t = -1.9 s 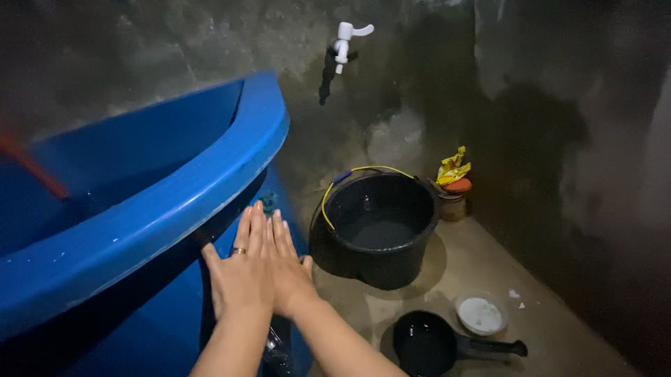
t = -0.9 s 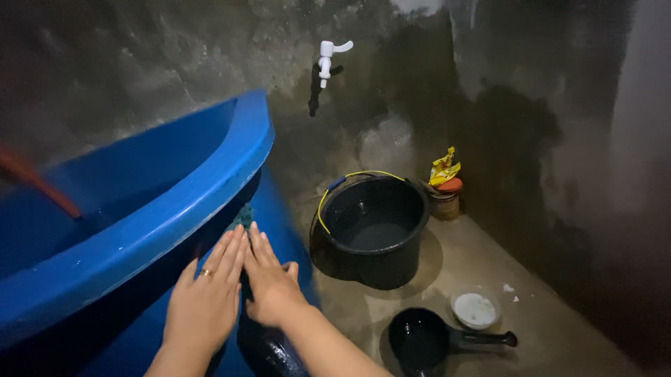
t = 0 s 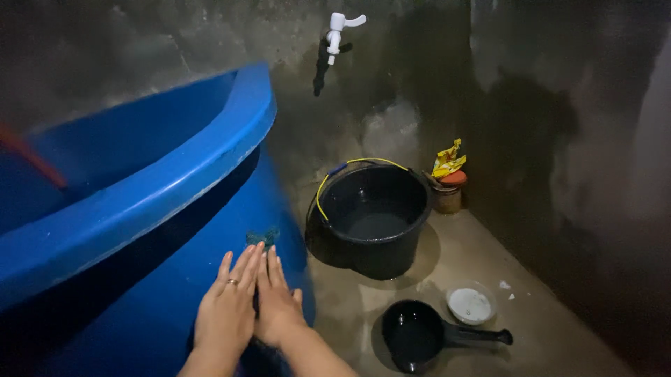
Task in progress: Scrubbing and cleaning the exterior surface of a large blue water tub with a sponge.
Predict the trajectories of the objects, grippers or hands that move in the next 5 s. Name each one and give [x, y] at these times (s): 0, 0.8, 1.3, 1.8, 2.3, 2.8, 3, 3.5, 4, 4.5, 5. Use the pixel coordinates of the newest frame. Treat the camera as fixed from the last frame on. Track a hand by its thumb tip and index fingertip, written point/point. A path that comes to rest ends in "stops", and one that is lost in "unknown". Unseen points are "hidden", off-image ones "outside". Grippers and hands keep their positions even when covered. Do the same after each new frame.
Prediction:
green scouring sponge: [263, 242] [255, 188] [267, 209] [239, 223] [254, 189] [266, 228] [265, 245] [242, 212] [263, 196] [263, 221] [243, 210]
left hand: [250, 297]/[261, 253] [245, 244]/[251, 201] [259, 257]/[267, 219] [226, 285]/[236, 233] [243, 241]/[248, 200] [258, 275]/[263, 237] [252, 295]/[259, 255] [231, 267]/[237, 221] [251, 240]/[260, 205] [252, 270]/[263, 234] [227, 270]/[233, 221]
right hand: [245, 319]/[264, 251] [230, 261]/[255, 201] [233, 281]/[255, 221] [222, 298]/[238, 237] [223, 261]/[249, 200] [239, 297]/[251, 242] [237, 324]/[259, 256] [225, 274]/[241, 222] [233, 255]/[253, 205] [238, 285]/[255, 232] [222, 280]/[237, 219]

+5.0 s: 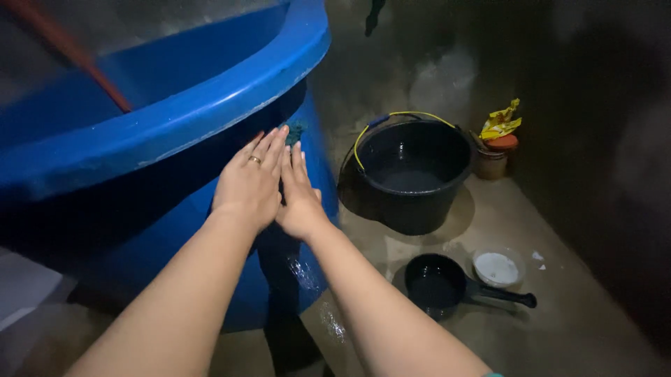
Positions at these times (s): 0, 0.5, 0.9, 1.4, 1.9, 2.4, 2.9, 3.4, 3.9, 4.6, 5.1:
green scouring sponge: [294, 134] [308, 123] [310, 155] [285, 159] [296, 127] [302, 169] [299, 126] [316, 111] [310, 164] [297, 131] [311, 183]
left hand: [276, 188]/[284, 142] [297, 165]/[303, 132] [300, 195]/[309, 163] [265, 211]/[278, 170] [282, 173]/[291, 135] [283, 216]/[294, 180] [277, 175]/[287, 135] [306, 156]/[314, 120] [292, 212]/[302, 176] [276, 179]/[290, 139] [295, 228]/[307, 195]
right hand: [269, 198]/[287, 143] [268, 180]/[293, 134] [270, 206]/[297, 164] [255, 219]/[281, 169] [266, 187]/[293, 138] [266, 226]/[298, 175] [267, 189]/[295, 136] [280, 167]/[300, 122] [272, 215]/[301, 171] [264, 190]/[292, 141] [275, 238]/[301, 191]

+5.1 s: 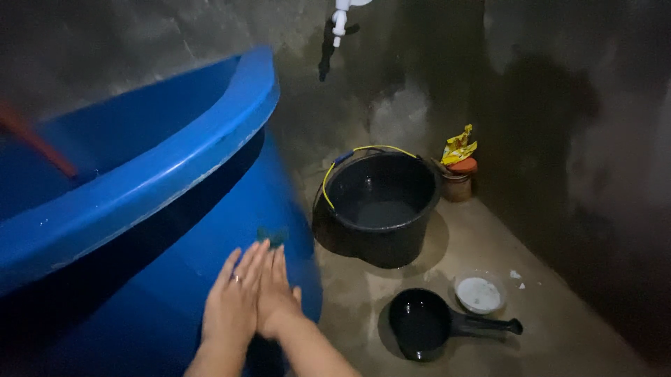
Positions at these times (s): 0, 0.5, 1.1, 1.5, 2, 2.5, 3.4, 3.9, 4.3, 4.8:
green scouring sponge: [272, 239] [231, 242] [222, 206] [224, 217] [192, 222] [232, 221] [242, 173] [268, 166] [276, 222] [247, 262]
left hand: [257, 292]/[268, 252] [203, 307]/[221, 257] [198, 275]/[208, 226] [203, 282]/[214, 230] [143, 283]/[128, 283] [217, 286]/[224, 233] [227, 224]/[220, 188] [253, 219]/[256, 179] [269, 263]/[276, 229] [239, 318]/[242, 271]
right hand: [235, 308]/[262, 248] [203, 315]/[230, 254] [207, 281]/[220, 218] [208, 287]/[223, 229] [147, 288]/[152, 249] [218, 289]/[233, 234] [226, 227]/[228, 175] [238, 232]/[262, 176] [243, 284]/[270, 231] [226, 327]/[244, 272]

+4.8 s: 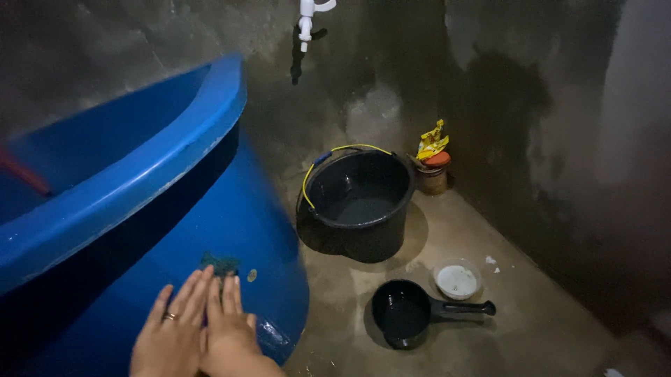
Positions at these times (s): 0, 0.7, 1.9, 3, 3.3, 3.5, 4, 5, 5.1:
green scouring sponge: [220, 266] [241, 229] [218, 225] [261, 204] [263, 229] [254, 237] [224, 181] [252, 174] [256, 170]
left hand: [213, 323]/[213, 275] [224, 286]/[233, 244] [202, 294]/[205, 242] [253, 249]/[259, 212] [247, 278]/[255, 242] [239, 291]/[244, 251] [213, 246]/[203, 194] [254, 210]/[254, 180] [258, 209]/[257, 182]
right hand: [201, 333]/[218, 276] [221, 299]/[239, 238] [203, 297]/[219, 235] [244, 255]/[260, 210] [236, 287]/[259, 235] [229, 297]/[250, 243] [212, 250]/[218, 194] [246, 222]/[248, 180] [243, 218]/[250, 179]

